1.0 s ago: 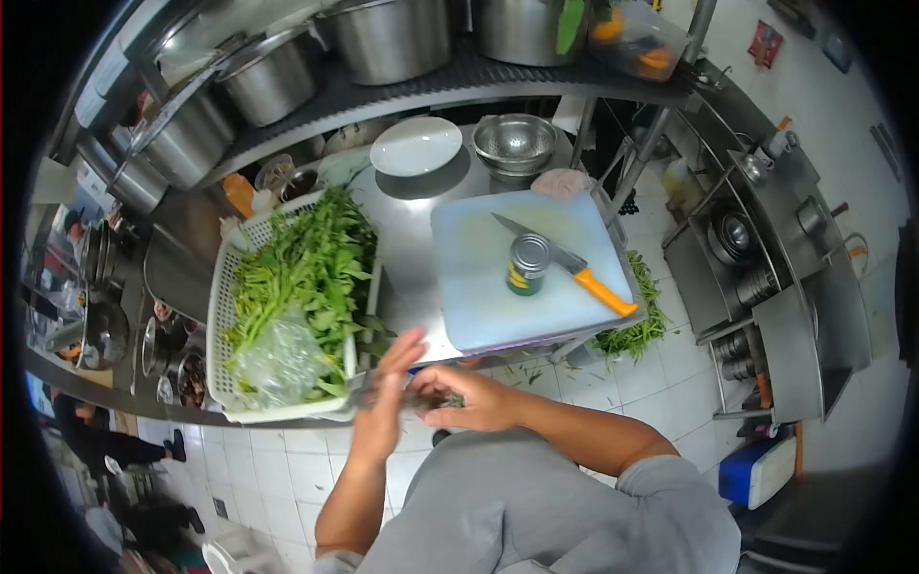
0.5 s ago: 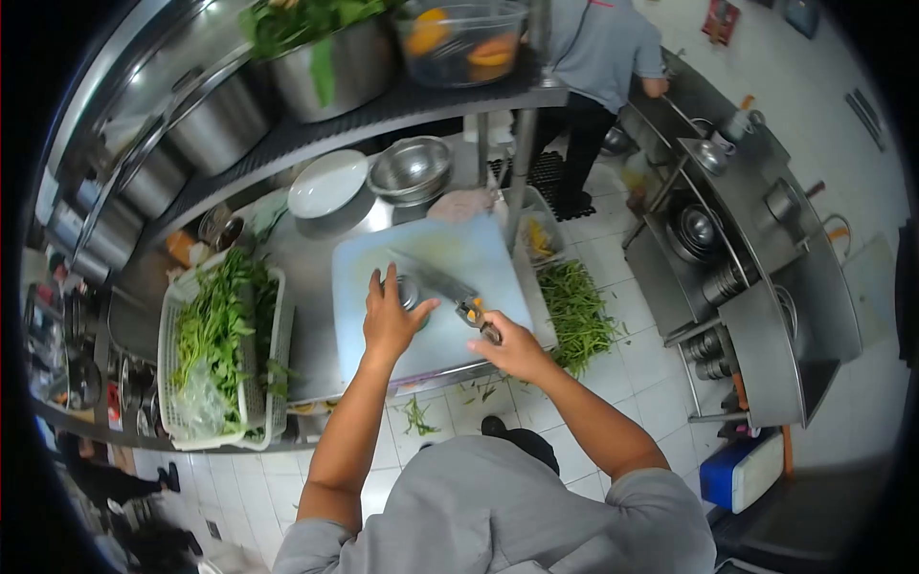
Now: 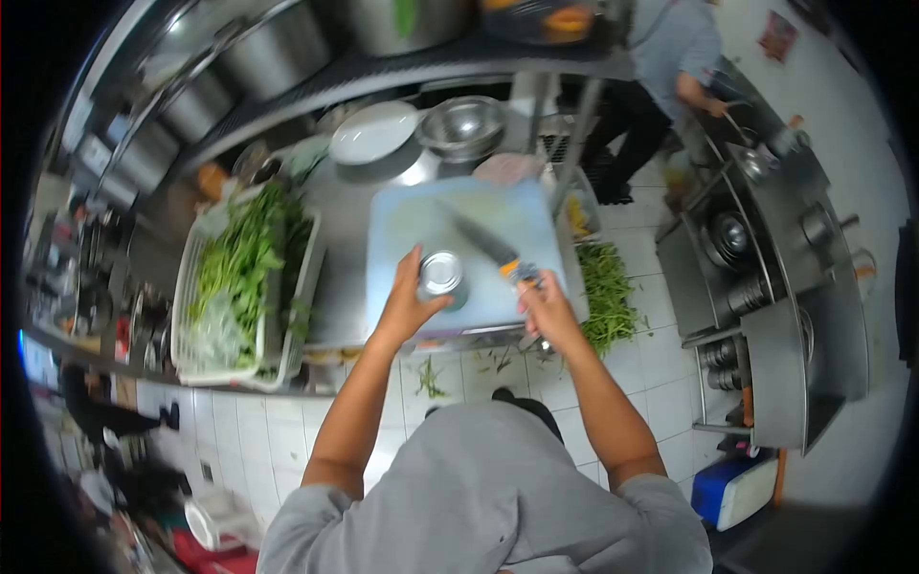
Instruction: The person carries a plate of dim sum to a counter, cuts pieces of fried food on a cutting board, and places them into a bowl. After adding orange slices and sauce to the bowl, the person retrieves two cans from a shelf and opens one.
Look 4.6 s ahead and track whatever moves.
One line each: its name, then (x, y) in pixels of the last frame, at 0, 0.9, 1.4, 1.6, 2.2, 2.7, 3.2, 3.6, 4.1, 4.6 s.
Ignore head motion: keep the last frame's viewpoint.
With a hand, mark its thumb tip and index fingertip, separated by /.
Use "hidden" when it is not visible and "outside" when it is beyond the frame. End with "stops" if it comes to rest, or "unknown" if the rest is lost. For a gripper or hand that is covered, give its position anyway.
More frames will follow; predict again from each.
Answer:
green tin can: (439, 277) (427, 287) (442, 283) (447, 276) (458, 282) (458, 283) (459, 283) (458, 279) (455, 271) (450, 274)
metal can opener: (533, 298) (521, 344) (498, 304) (485, 289) hidden hidden hidden hidden hidden hidden
left hand: (450, 298)/(421, 240) (436, 307)/(422, 272) (448, 306)/(403, 253) (455, 297)/(412, 246) (451, 288)/(425, 251) (452, 286)/(428, 252) (452, 295)/(427, 252) (448, 287)/(418, 255) (449, 287)/(422, 254) (446, 292)/(410, 261)
right hand: (520, 283)/(525, 276) (506, 316)/(509, 308) (483, 257)/(464, 270) (456, 246)/(455, 252) (440, 250)/(455, 251) (439, 255)/(459, 258) (441, 251)/(454, 257) (437, 251)/(452, 261) (440, 242)/(450, 255) (431, 252)/(445, 258)

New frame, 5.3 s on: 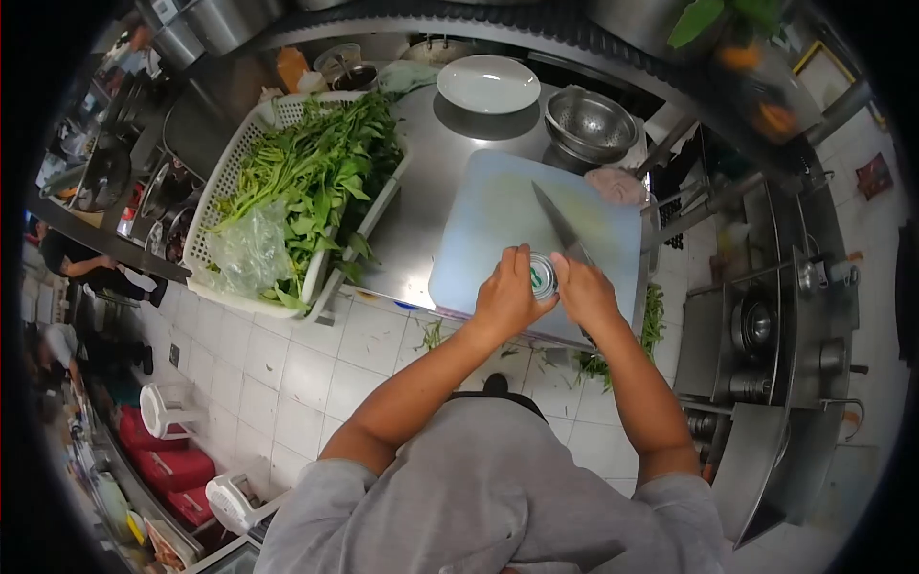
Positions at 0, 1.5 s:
right hand: (556, 253)/(561, 274) (552, 247)/(552, 254)

